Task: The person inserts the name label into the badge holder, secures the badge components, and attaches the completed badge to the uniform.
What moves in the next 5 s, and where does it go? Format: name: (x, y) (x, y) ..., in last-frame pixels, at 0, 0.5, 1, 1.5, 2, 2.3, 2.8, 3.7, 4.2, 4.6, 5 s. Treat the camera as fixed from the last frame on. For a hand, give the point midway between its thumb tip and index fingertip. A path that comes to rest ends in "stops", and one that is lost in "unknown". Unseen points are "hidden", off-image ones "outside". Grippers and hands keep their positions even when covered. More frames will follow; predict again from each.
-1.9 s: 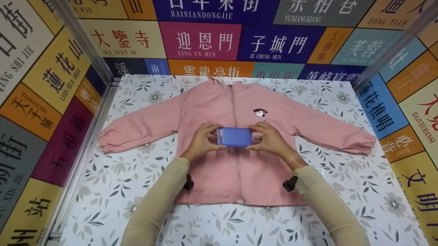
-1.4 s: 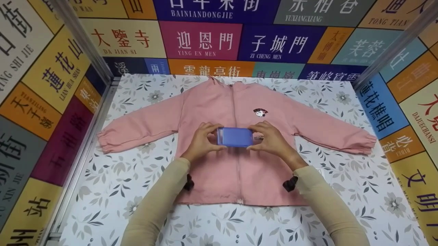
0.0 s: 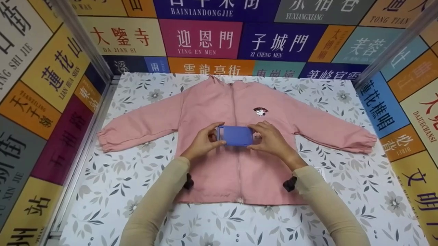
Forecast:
blue badge holder frame with clear window: (233, 135) (232, 136) (232, 137) (226, 136) (228, 137) (228, 137) (226, 137) stops
blue badge holder back cover: (238, 136) (239, 137) (239, 137) (244, 137) (245, 138) (246, 138) (249, 137) (255, 145) (255, 151) stops
left hand: (230, 130) (230, 134) (229, 134) (225, 133) (224, 133) (223, 133) (222, 134) (218, 133) stops
right hand: (252, 134) (252, 135) (253, 136) (258, 136) (259, 136) (260, 135) (263, 135) (269, 143) (268, 148) stops

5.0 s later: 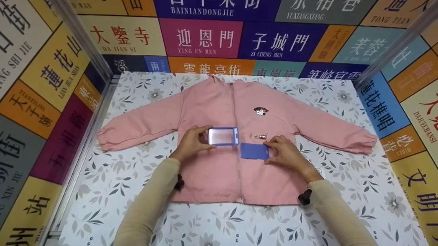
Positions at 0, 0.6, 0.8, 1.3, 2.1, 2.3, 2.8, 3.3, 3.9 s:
right hand: (267, 150) (269, 148) (272, 143) (292, 140) (320, 161) (321, 165) (323, 166) (325, 166) (326, 159)

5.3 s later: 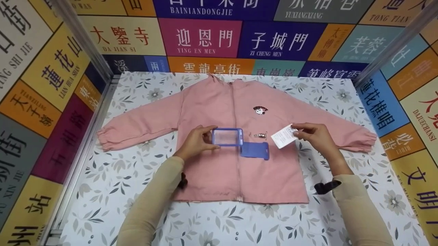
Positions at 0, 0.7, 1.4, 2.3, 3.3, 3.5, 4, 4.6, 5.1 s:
white printed name card: (284, 136) (256, 130) (250, 134) (247, 134) (243, 134) (240, 135) (237, 134) stops
right hand: (297, 127) (270, 125) (262, 131) (258, 132) (254, 132) (252, 132) (249, 132) (246, 132) (245, 132)

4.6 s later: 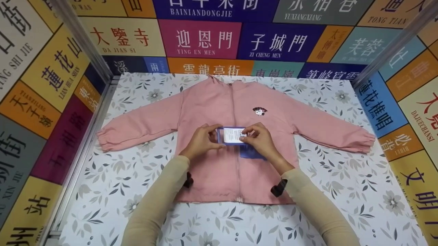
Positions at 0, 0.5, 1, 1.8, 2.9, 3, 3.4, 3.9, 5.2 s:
blue badge holder back cover: (253, 151) (253, 151) (253, 151) (253, 151) (254, 151) (254, 151) (259, 143) (257, 137) (251, 139)
right hand: (246, 133) (245, 133) (246, 126) (264, 135) (267, 149) (267, 149) (272, 142) (272, 136) (265, 137)

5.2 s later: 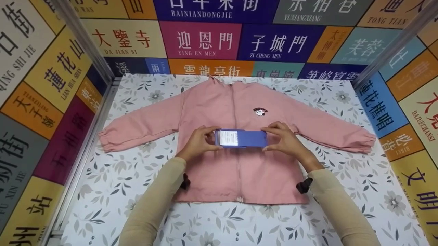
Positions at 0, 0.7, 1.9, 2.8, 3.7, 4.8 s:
blue badge holder back cover: (252, 139) (254, 139) (251, 140) (240, 140) (237, 141) (236, 133)
right hand: (266, 137) (268, 136) (264, 138) (255, 139) (251, 139) (253, 129)

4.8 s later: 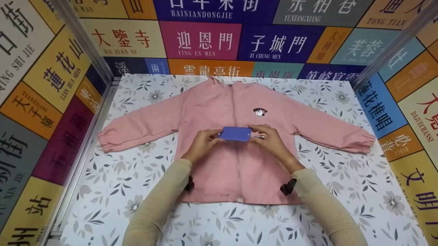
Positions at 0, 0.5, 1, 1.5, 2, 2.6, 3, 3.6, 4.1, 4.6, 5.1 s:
metal badge clip with clear strap: (260, 137) (260, 137) (260, 137) (260, 137) (260, 137) (260, 137) (260, 137) (259, 137) (259, 135) (260, 124) (254, 113)
left hand: (227, 132) (228, 133) (230, 136) (234, 143) stops
right hand: (253, 129) (255, 124) (254, 118) (251, 116) (251, 116) (263, 118) (268, 126) (266, 134) (267, 132) (266, 120) (259, 107)

